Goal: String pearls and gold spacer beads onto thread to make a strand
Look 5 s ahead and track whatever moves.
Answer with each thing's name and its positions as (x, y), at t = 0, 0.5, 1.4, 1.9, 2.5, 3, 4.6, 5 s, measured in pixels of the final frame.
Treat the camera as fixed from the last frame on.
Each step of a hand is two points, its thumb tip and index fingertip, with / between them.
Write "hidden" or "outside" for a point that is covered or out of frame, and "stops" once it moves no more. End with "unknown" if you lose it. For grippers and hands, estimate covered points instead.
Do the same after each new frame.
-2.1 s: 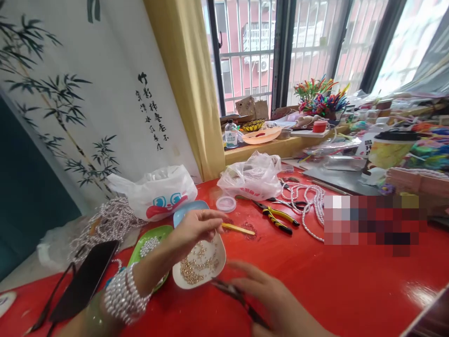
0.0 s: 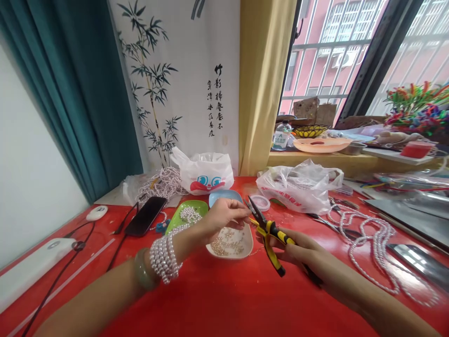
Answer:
yellow and black needle-nose pliers: (269, 229) (268, 213) (276, 198) (285, 193) (288, 204) (282, 217) stops
left hand: (253, 212)/(249, 215) (259, 207)/(258, 210) (265, 192)/(265, 195) (273, 188)/(268, 191) (255, 184)/(254, 186) (241, 189)/(238, 190) (204, 208)/(206, 210) (200, 217)/(203, 218)
right hand: (283, 251)/(271, 244) (279, 235)/(272, 233) (275, 215)/(278, 218) (273, 201)/(287, 215) (283, 210)/(284, 210) (278, 219)/(290, 228) (251, 183)/(251, 188) (223, 209)/(226, 216)

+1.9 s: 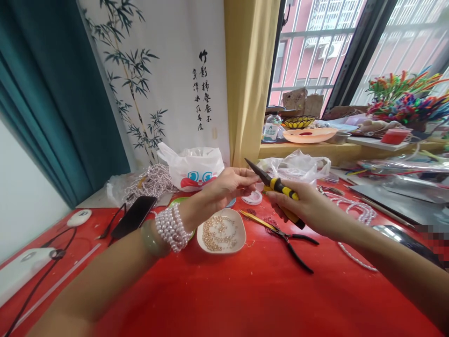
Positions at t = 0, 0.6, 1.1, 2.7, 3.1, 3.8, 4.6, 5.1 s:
yellow and black needle-nose pliers: (275, 184) (279, 195) (274, 208) stops
left hand: (263, 179)/(258, 183) (244, 176)/(244, 179) (231, 183)/(228, 184) (195, 205)/(198, 206) (192, 214)/(196, 214) (217, 212)/(216, 211) stops
right hand: (263, 193)/(277, 206) (274, 201)/(275, 201) (270, 210)/(281, 218) (242, 176)/(242, 181) (215, 204)/(218, 211) (225, 208)/(227, 213) (226, 215)/(228, 218) (226, 215)/(226, 218)

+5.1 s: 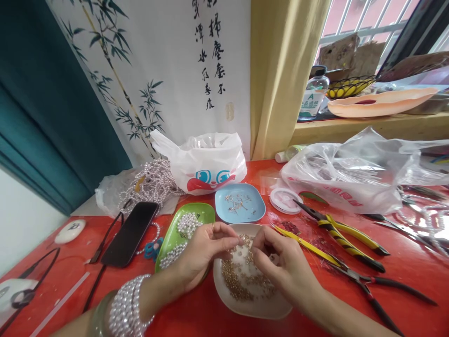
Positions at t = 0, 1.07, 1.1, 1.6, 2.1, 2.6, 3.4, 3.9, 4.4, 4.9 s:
left hand: (242, 241)/(237, 238) (246, 238)/(253, 243) (246, 238)/(253, 243) (247, 243)/(248, 246) (247, 242)/(245, 237) (250, 244)/(245, 239) (250, 250)/(243, 242) (228, 226)/(229, 210) (225, 226)/(229, 226) (228, 235)/(236, 239)
right hand: (258, 250)/(260, 258) (268, 216)/(274, 227) (268, 216)/(273, 227) (264, 228)/(270, 238) (265, 255)/(270, 262) (263, 254)/(267, 261) (263, 257)/(267, 264) (254, 241)/(253, 244) (257, 233)/(257, 233) (259, 232)/(256, 227)

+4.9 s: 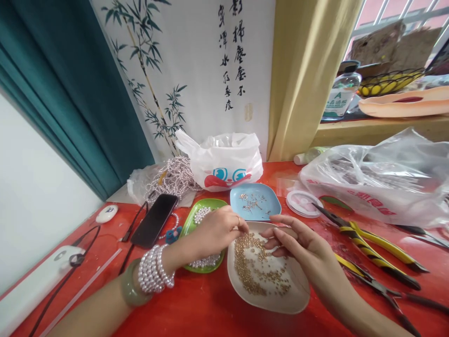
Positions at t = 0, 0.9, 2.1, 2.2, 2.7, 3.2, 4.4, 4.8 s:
left hand: (243, 230)/(250, 235) (256, 249)/(257, 253) (265, 241)/(259, 237) (265, 242)/(259, 237) (265, 243)/(261, 240) (262, 239)/(260, 239) (251, 228)/(251, 234) (220, 217)/(223, 220)
right hand: (274, 228)/(272, 224) (271, 231)/(270, 238) (269, 250)/(271, 262) (268, 249)/(270, 262) (268, 249)/(270, 263) (262, 246)/(261, 246) (257, 248)/(258, 255) (259, 243)/(265, 255)

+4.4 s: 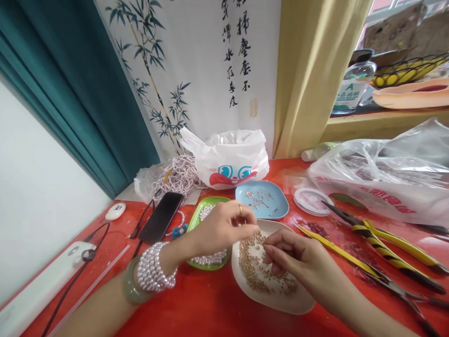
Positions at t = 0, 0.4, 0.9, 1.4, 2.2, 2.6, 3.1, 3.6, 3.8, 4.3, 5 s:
small pearl bead: hidden hidden hidden (261, 225) (260, 223) (259, 223) (259, 224) (270, 231) (277, 228) (279, 224) (281, 226)
left hand: (259, 226)/(259, 232) (226, 216)/(229, 218) (237, 211)/(238, 211) (262, 226)/(259, 222) (259, 224)/(256, 219) (259, 225)/(253, 220) (262, 227)/(255, 222) (265, 238)/(267, 226) (255, 233)/(263, 233) (266, 254)/(279, 263) (274, 244)/(273, 248)
right hand: (265, 247)/(266, 254) (267, 242)/(273, 254) (270, 237)/(269, 242) (279, 240)/(279, 249) (287, 243)/(291, 256) (285, 242)/(288, 255) (284, 243)/(288, 256) (278, 236)/(278, 248) (279, 230)/(279, 241) (282, 227)/(282, 239) (284, 228)/(283, 239)

